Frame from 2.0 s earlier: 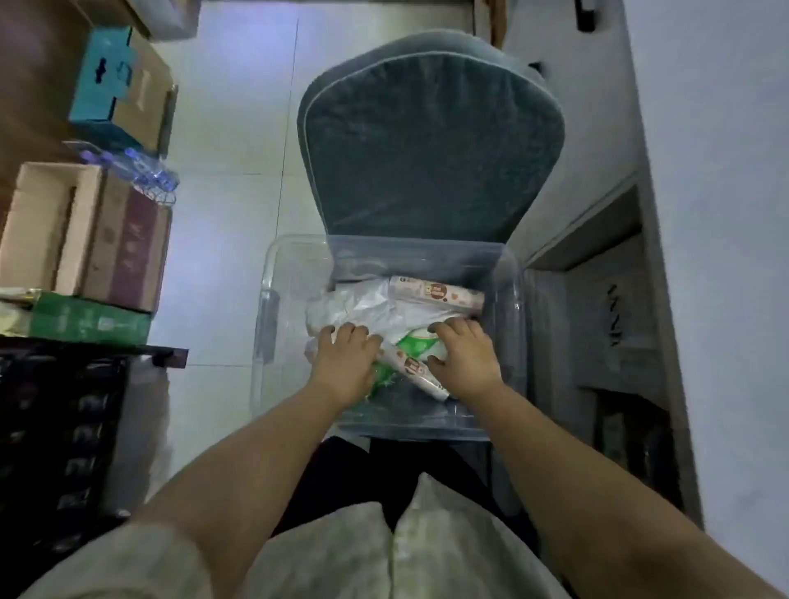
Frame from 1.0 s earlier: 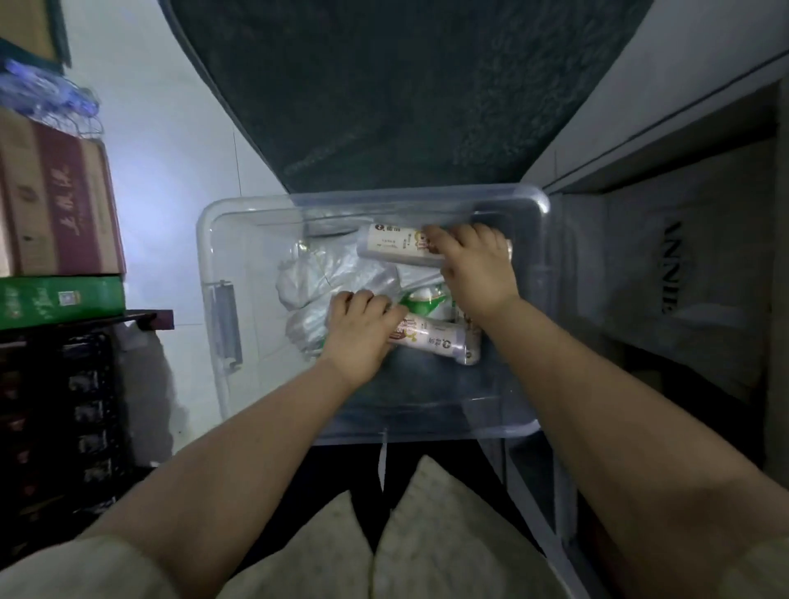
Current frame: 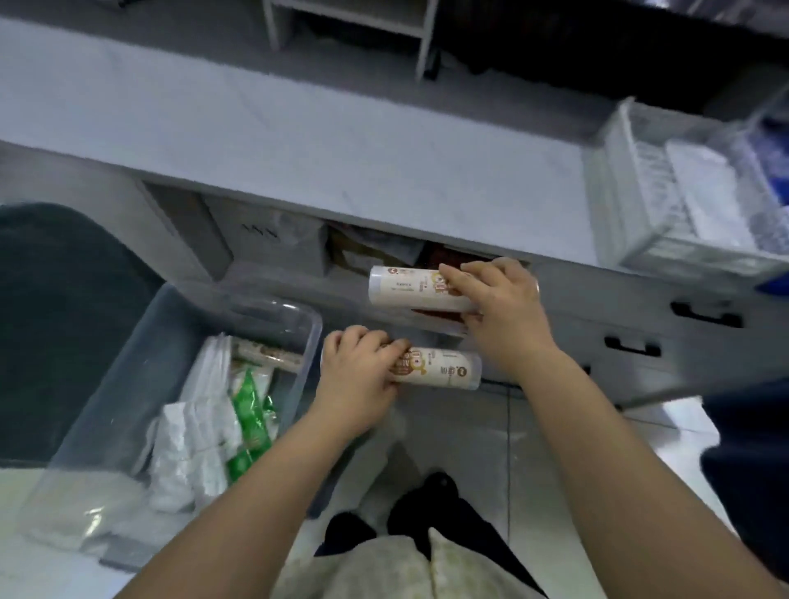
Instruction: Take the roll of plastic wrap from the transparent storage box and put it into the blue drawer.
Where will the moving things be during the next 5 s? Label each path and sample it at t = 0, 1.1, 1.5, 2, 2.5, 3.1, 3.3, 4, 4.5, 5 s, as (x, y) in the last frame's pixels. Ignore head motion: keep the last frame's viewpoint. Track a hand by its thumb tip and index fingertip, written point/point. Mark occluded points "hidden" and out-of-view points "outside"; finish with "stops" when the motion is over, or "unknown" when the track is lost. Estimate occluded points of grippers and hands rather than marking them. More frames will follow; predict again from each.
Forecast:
labeled plastic wrap roll: (449, 289) outside outside outside outside outside hidden hidden hidden hidden
labeled plastic wrap roll: (409, 366) outside outside outside outside outside outside outside outside hidden
left hand: (393, 387)/(399, 346) outside outside outside outside outside outside outside (727, 241)/(705, 228) (392, 363)/(357, 344)
right hand: (472, 310)/(451, 266) outside outside outside outside outside outside outside (755, 230)/(739, 210) (424, 319)/(393, 305)

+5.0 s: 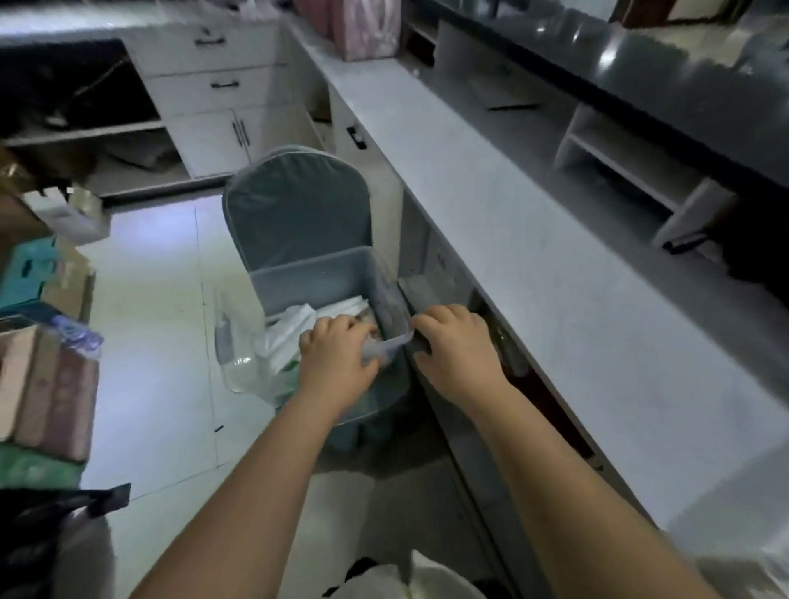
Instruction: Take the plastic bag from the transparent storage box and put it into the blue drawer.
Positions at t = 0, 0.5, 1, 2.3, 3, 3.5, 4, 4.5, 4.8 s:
thick banded bundle of plastic bags: hidden (300, 333) (300, 333) (294, 313) (306, 328) (451, 499) outside outside outside
thin banded bundle of plastic bags: hidden (287, 324) (287, 324) (311, 274) (350, 308) (548, 532) hidden hidden outside
left hand: (378, 355)/(375, 325) (290, 318)/(283, 305) (293, 338)/(289, 325) (296, 323)/(299, 308) (300, 338)/(324, 324) (426, 501)/(473, 503) unknown
right hand: (418, 350)/(410, 322) (341, 293)/(329, 279) (311, 312)/(301, 304) (331, 276)/(322, 273) (363, 329)/(362, 314) (553, 587)/(562, 552) unknown

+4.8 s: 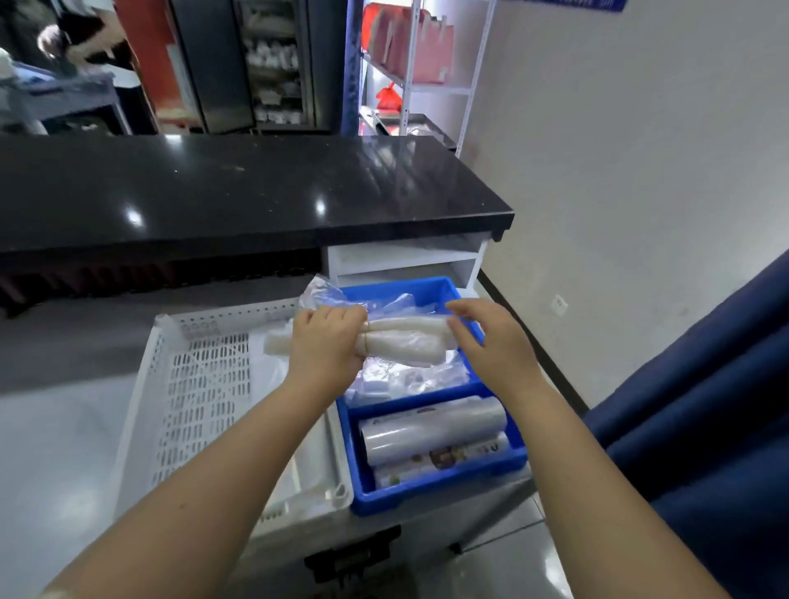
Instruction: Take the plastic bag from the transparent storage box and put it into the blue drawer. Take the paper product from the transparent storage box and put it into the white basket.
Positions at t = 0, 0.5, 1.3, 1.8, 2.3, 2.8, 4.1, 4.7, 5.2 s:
thick banded bundle of plastic bags: (367, 345) (343, 311) (346, 318) (410, 326) (413, 367) (389, 388) hidden hidden hidden
thin banded bundle of plastic bags: (385, 325) (359, 287) (365, 291) (427, 299) (418, 343) hidden hidden hidden hidden
folded clear plastic bags: (407, 379) (394, 378) (413, 364) (519, 304) (504, 312) (411, 355) stops
left hand: (358, 356)/(358, 329) (340, 314)/(336, 297) (345, 324)/(341, 309) (413, 332)/(405, 318) (409, 361)/(403, 329) (372, 342)/(364, 321) (205, 458)/(188, 428) unknown
right hand: (452, 320)/(447, 309) (411, 388)/(387, 354) (417, 372)/(395, 355) (518, 306)/(505, 293) (515, 317)/(505, 307) (412, 363)/(401, 354) (236, 432)/(210, 414) unknown

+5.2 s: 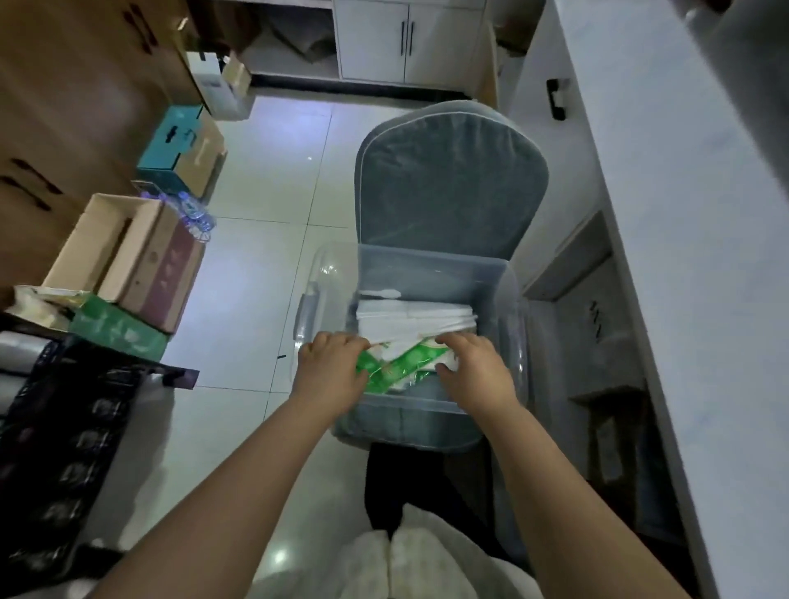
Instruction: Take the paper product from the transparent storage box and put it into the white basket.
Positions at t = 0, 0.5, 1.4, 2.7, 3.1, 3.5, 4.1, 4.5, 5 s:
banded stack of white paper-like bags: (415, 320) (415, 320) (414, 315) (705, 554) hidden hidden outside outside outside
left hand: (365, 368)/(368, 338) (403, 337)/(400, 312) (399, 315)/(410, 302) (684, 533)/(718, 551) unknown
right hand: (441, 366)/(439, 336) (435, 333)/(431, 320) (435, 330)/(434, 323) outside unknown

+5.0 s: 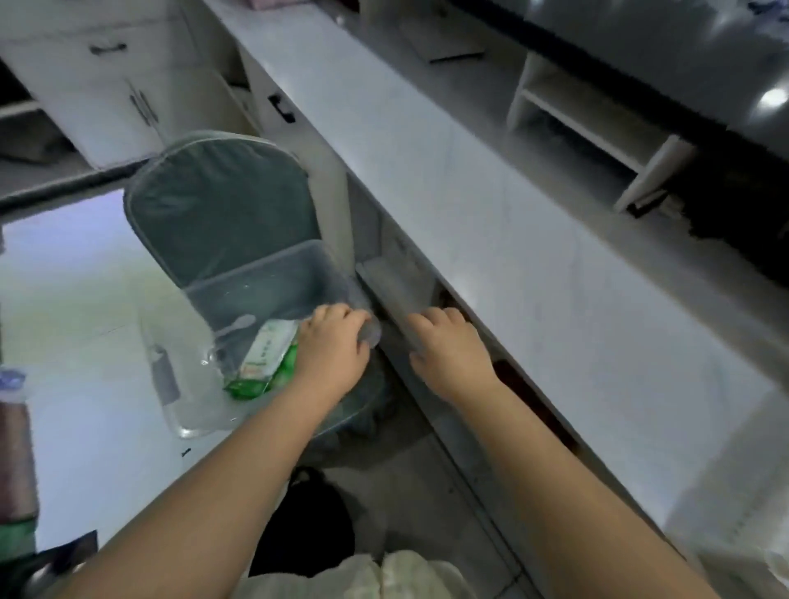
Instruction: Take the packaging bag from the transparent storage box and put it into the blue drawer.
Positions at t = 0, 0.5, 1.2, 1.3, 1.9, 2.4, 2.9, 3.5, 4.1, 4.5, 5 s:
green and white packaging bag: (268, 354) (268, 354) (272, 344) (271, 343) (261, 313) (260, 267) (350, 255) outside hidden outside outside
left hand: (361, 345)/(366, 322) (224, 361)/(226, 347) (288, 365)/(275, 346) (281, 361)/(272, 345) (249, 328)/(254, 316) (262, 290)/(264, 269) (344, 280)/(364, 260) outside outside outside outside
right hand: (418, 353)/(411, 320) (274, 345)/(269, 327) (320, 355)/(300, 348) (325, 356)/(297, 346) (281, 316)/(274, 314) (286, 281)/(280, 269) (391, 292)/(412, 283) outside outside outside outside

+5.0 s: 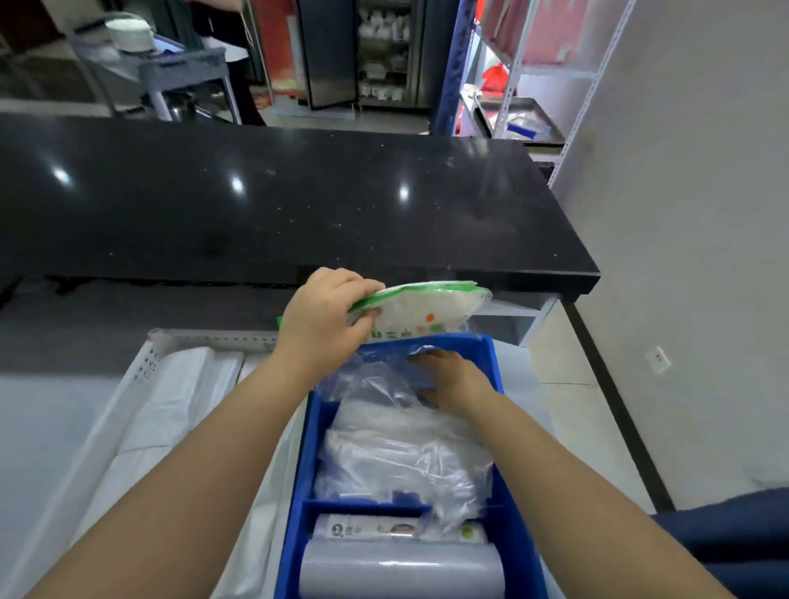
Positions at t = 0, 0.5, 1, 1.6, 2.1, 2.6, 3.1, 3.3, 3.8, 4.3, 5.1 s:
folded clear plastic bags: (404, 457) (404, 457) (404, 457) (404, 457) (404, 457) (404, 457) (404, 457) (404, 457) (404, 457) (404, 457) (407, 498)
green and white packaging bag: (397, 310) (395, 309) (376, 315) (413, 375) (397, 359) stops
clear disposable plastic gloves: (385, 377) (382, 403) (389, 393) (463, 422) (385, 374) (394, 385) (405, 395) (404, 401) (405, 413) (410, 407) (410, 414)
left hand: (371, 312)/(376, 286) (369, 311)/(373, 287) (355, 314)/(360, 288) (399, 370)/(407, 350) (345, 329)/(346, 300) (364, 398)/(395, 393) (398, 413)/(387, 430) (388, 422)/(383, 434) (378, 405)/(374, 424) (377, 394)/(394, 400) (380, 503)/(398, 488)
right hand: (414, 390)/(403, 354) (404, 408)/(382, 391) (411, 398)/(406, 380) (500, 436)/(488, 424) (427, 389)/(419, 375) (424, 405)/(412, 393) (423, 403)/(421, 396) (427, 409)/(421, 403) (423, 407)/(427, 420) (429, 400)/(434, 413) (427, 502)/(417, 473)

